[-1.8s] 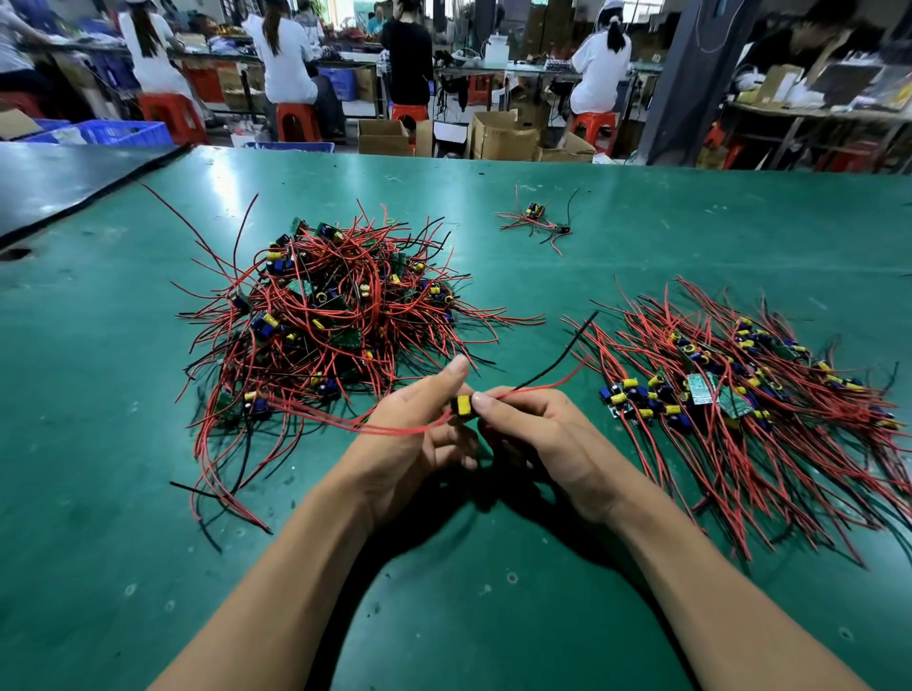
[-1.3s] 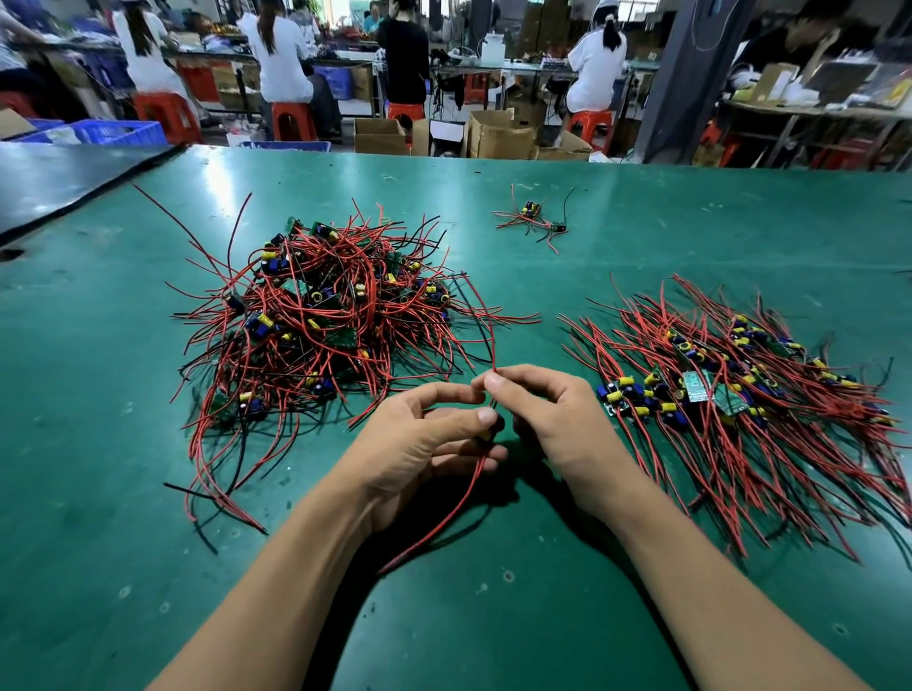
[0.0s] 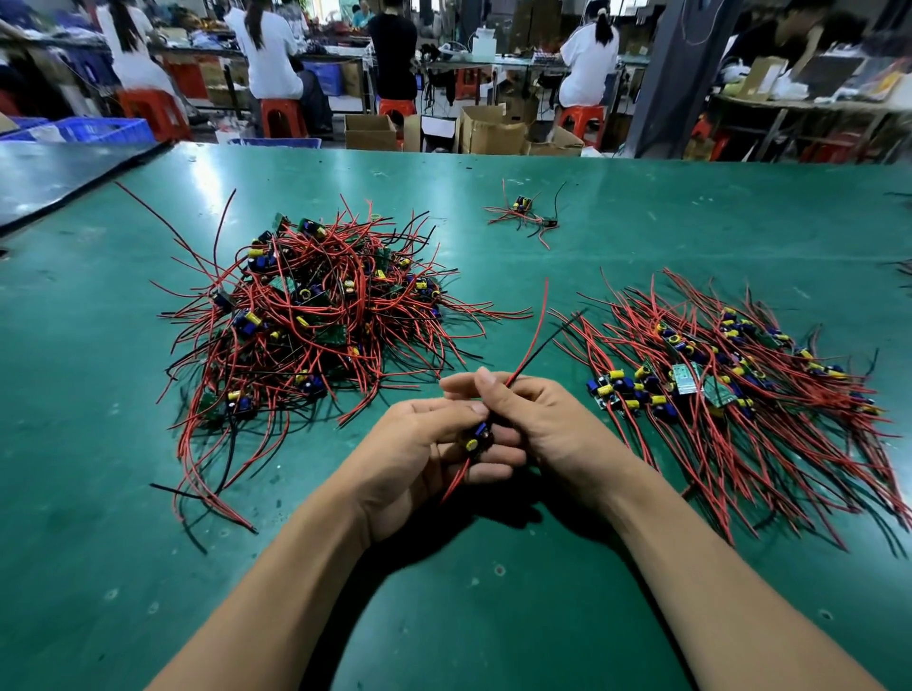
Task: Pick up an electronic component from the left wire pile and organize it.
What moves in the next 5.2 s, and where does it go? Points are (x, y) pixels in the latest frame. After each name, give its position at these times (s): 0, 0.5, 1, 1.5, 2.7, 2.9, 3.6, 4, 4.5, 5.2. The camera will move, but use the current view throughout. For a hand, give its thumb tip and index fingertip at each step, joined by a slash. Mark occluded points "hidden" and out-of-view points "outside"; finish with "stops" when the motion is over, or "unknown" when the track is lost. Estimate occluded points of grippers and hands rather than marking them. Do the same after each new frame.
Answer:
small circuit board with red and black wires: (477, 437) (475, 433) (469, 440) (458, 429) (470, 453) (468, 459) (462, 438) (472, 416) (517, 392) hidden
left hand: (489, 414)/(508, 418) (491, 412)/(513, 427) (486, 413)/(499, 427) (478, 406)/(490, 416) (489, 426)/(497, 443) (491, 430)/(498, 445) (468, 383)/(488, 410) (415, 342)/(478, 372) (408, 337)/(464, 355) (420, 348)/(473, 382)
right hand: (472, 373)/(439, 388) (513, 344)/(486, 376) (462, 396)/(436, 396) (515, 342)/(499, 349) (515, 356)/(495, 373) (536, 347)/(512, 374) (558, 316)/(502, 356) (464, 377)/(475, 360) (511, 375)/(508, 352) (535, 384)/(548, 368)

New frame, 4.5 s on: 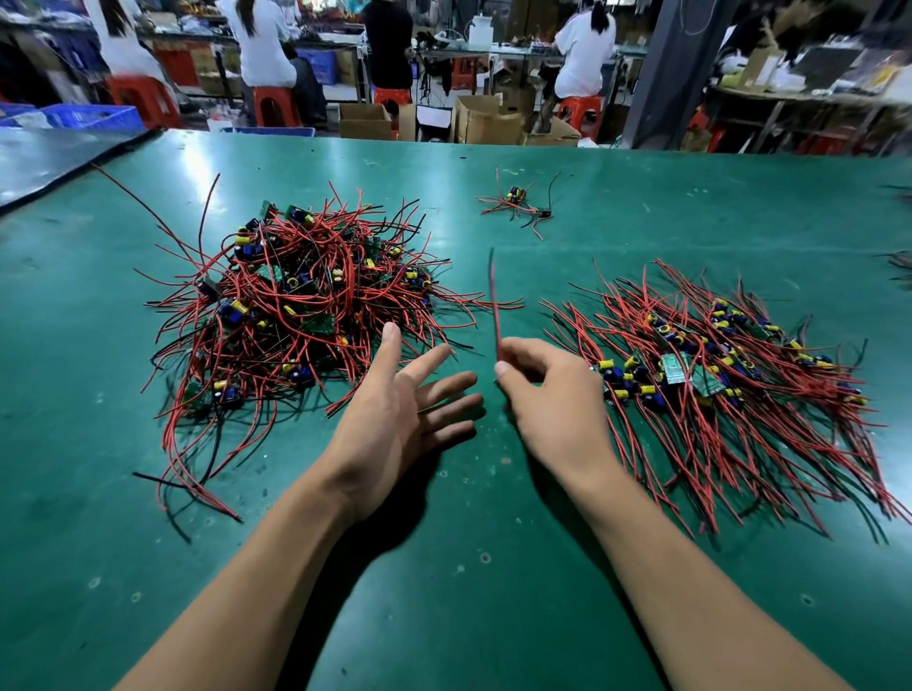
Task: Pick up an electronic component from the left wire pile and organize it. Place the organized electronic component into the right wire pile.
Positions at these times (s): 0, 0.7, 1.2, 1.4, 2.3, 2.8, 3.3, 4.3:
left hand: (395, 325)/(453, 344) (407, 337)/(462, 371) (413, 339)/(465, 381) (414, 339)/(467, 381) (411, 350)/(439, 373) (413, 362)/(421, 373) (421, 387)/(434, 380) (392, 380)/(388, 370)
right hand: (499, 364)/(497, 341) (524, 373)/(538, 358) (565, 365)/(573, 352) (552, 354)/(556, 353) (494, 374)/(497, 368) (386, 284)/(417, 246) (380, 319)/(384, 335) (466, 394)/(480, 421)

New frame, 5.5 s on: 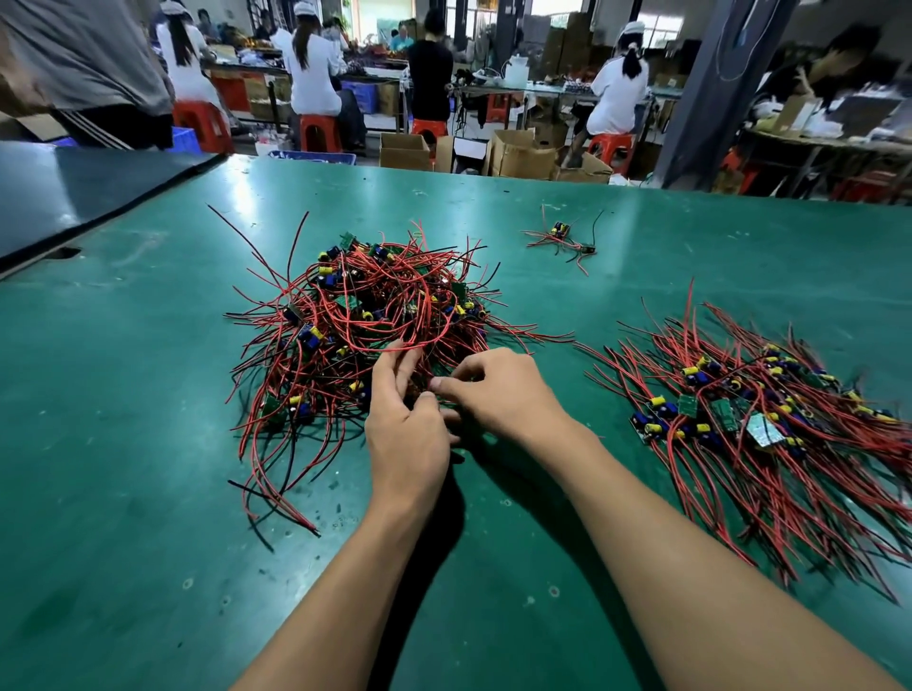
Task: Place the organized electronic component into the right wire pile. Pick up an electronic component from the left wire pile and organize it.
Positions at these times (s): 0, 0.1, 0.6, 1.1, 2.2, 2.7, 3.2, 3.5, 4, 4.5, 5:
small circuit board with red and black wires: hidden hidden (562, 415) (522, 448) (540, 457) (541, 467) (533, 460) (538, 477) (532, 464) (521, 471) (516, 466)
left hand: (425, 397)/(404, 340) (426, 392)/(406, 341) (513, 396)/(521, 405) (524, 415)/(542, 421) (547, 441)/(551, 443) (541, 449)/(554, 447) (535, 437)/(548, 439) (550, 451)/(566, 458) (541, 447)/(554, 451) (542, 436)/(559, 440) (542, 441)/(554, 452)
right hand: (434, 375)/(450, 390) (454, 371)/(470, 394) (549, 387)/(525, 410) (520, 418)/(520, 438) (552, 394)/(539, 391) (530, 411)/(516, 426) (532, 400)/(507, 408) (525, 424)/(493, 414) (547, 388)/(526, 404) (527, 406)/(503, 426) (548, 383)/(528, 400)

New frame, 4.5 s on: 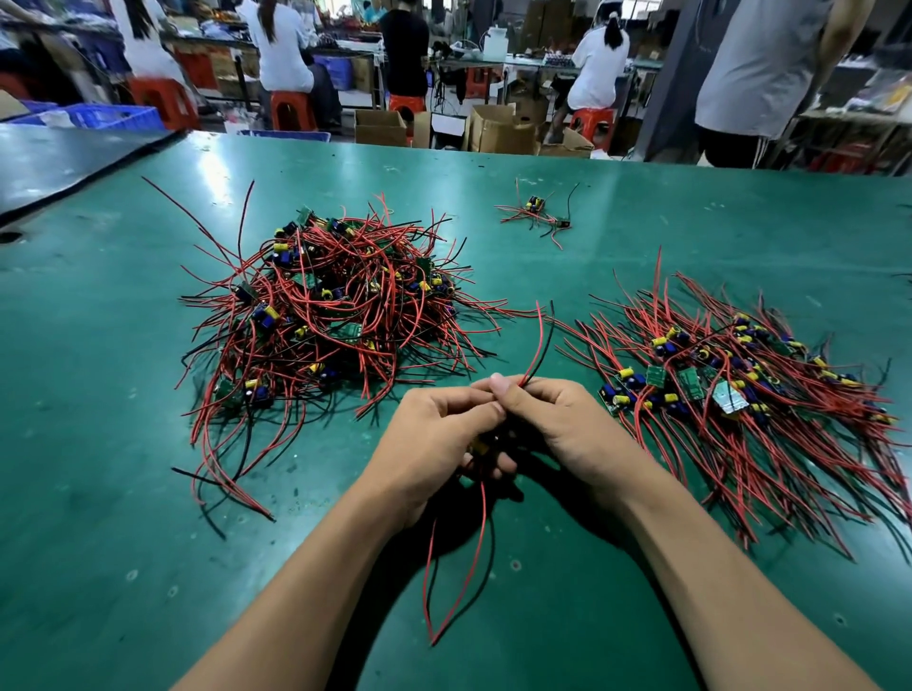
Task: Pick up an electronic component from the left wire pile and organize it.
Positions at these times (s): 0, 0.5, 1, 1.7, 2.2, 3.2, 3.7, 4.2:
small circuit board with red and black wires: (484, 445) (478, 441) (474, 447) (461, 450) (460, 441) (459, 455) (460, 454) (468, 440)
left hand: (505, 409)/(523, 412) (505, 414)/(516, 424) (507, 409)/(514, 425) (501, 403)/(503, 424) (490, 391)/(498, 411) (500, 405)/(503, 427) (500, 403)/(502, 426) (489, 393)/(511, 403)
right hand: (488, 378)/(466, 401) (510, 354)/(492, 373) (536, 333)/(504, 368) (502, 365)/(484, 357) (571, 339)/(554, 350) (503, 358)/(489, 371) (533, 338)/(518, 369) (575, 310)/(532, 339)

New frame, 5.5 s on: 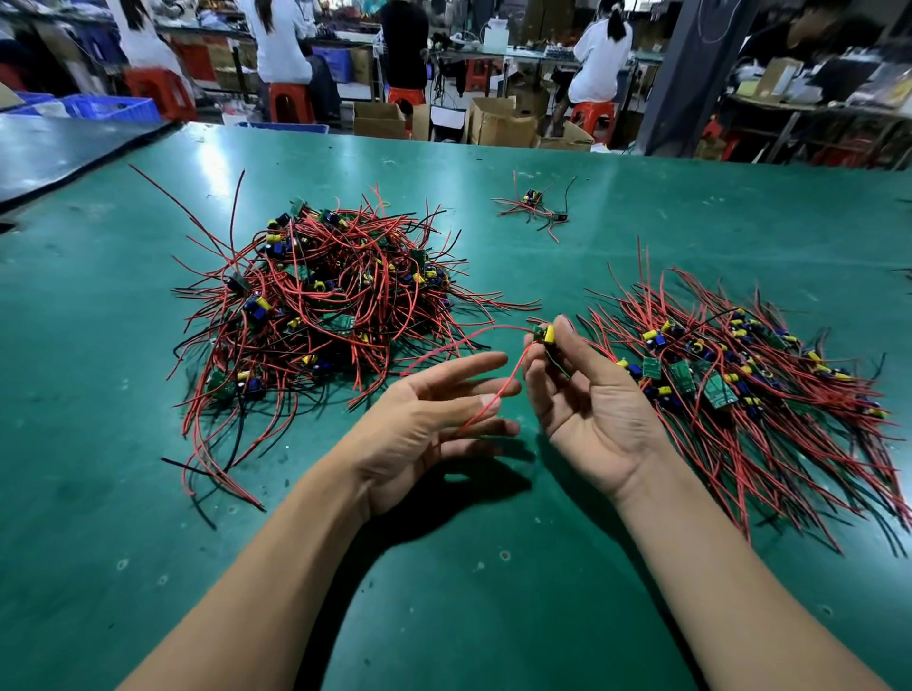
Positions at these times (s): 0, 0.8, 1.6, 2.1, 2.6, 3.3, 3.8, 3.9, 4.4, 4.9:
small circuit board with red and black wires: (549, 339) (484, 350) (494, 444) (482, 434) (485, 440) (473, 443) (480, 446) (481, 446) (462, 423) (456, 424)
left hand: (496, 406)/(510, 367) (449, 330)/(475, 331) (509, 406)/(516, 425) (498, 405)/(511, 412) (504, 416)/(515, 428) (494, 409)/(510, 420) (507, 417)/(517, 431) (507, 416)/(517, 430) (488, 393)/(501, 403) (491, 399)/(499, 417)
right hand: (555, 327)/(533, 337) (463, 377)/(483, 343) (482, 361)/(462, 384) (477, 369)/(442, 387) (513, 348)/(494, 379) (494, 354)/(476, 390) (555, 323)/(534, 356) (560, 325)/(554, 356) (490, 358)/(461, 371) (525, 331)/(498, 347)

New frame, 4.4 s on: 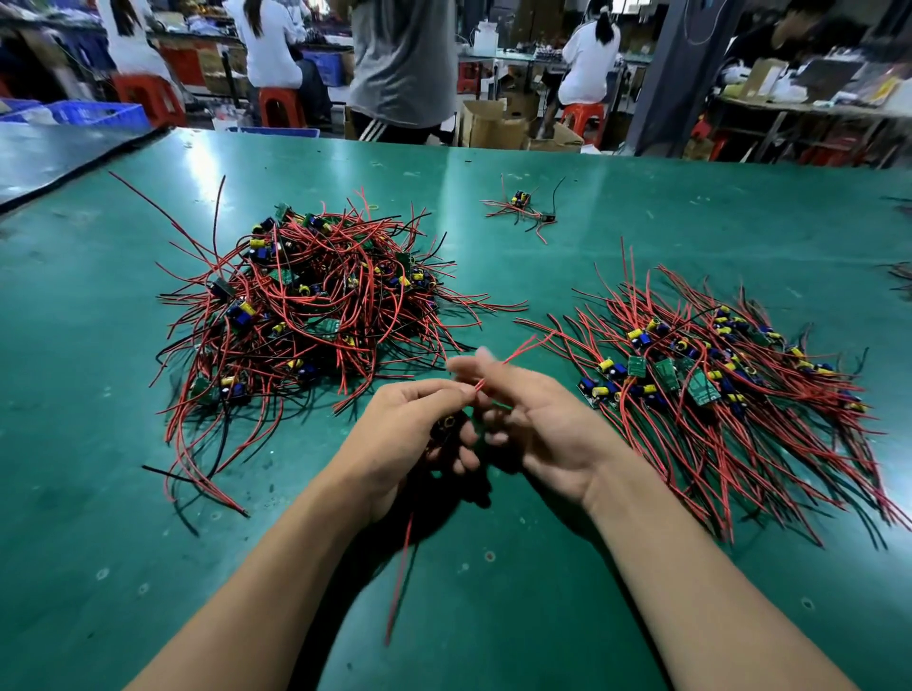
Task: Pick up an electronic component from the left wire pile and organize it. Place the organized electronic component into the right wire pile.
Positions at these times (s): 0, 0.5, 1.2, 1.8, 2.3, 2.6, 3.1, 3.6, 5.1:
small circuit board with red and black wires: (447, 425) (442, 426) (457, 453) (469, 409) (568, 376) stops
left hand: (473, 394)/(486, 404) (475, 400)/(483, 418) (491, 419)/(499, 440) (424, 341)/(483, 374) (423, 361)/(435, 362) (390, 346)/(396, 344) (394, 338)/(370, 315) (414, 348)/(421, 329) (440, 376)/(431, 345)
right hand: (473, 359)/(445, 373) (510, 331)/(483, 349) (540, 334)/(523, 368) (459, 378)/(485, 374) (531, 366)/(555, 337) (466, 395)/(479, 377) (478, 382)/(488, 376) (479, 378)/(486, 377) (501, 373)/(499, 355)

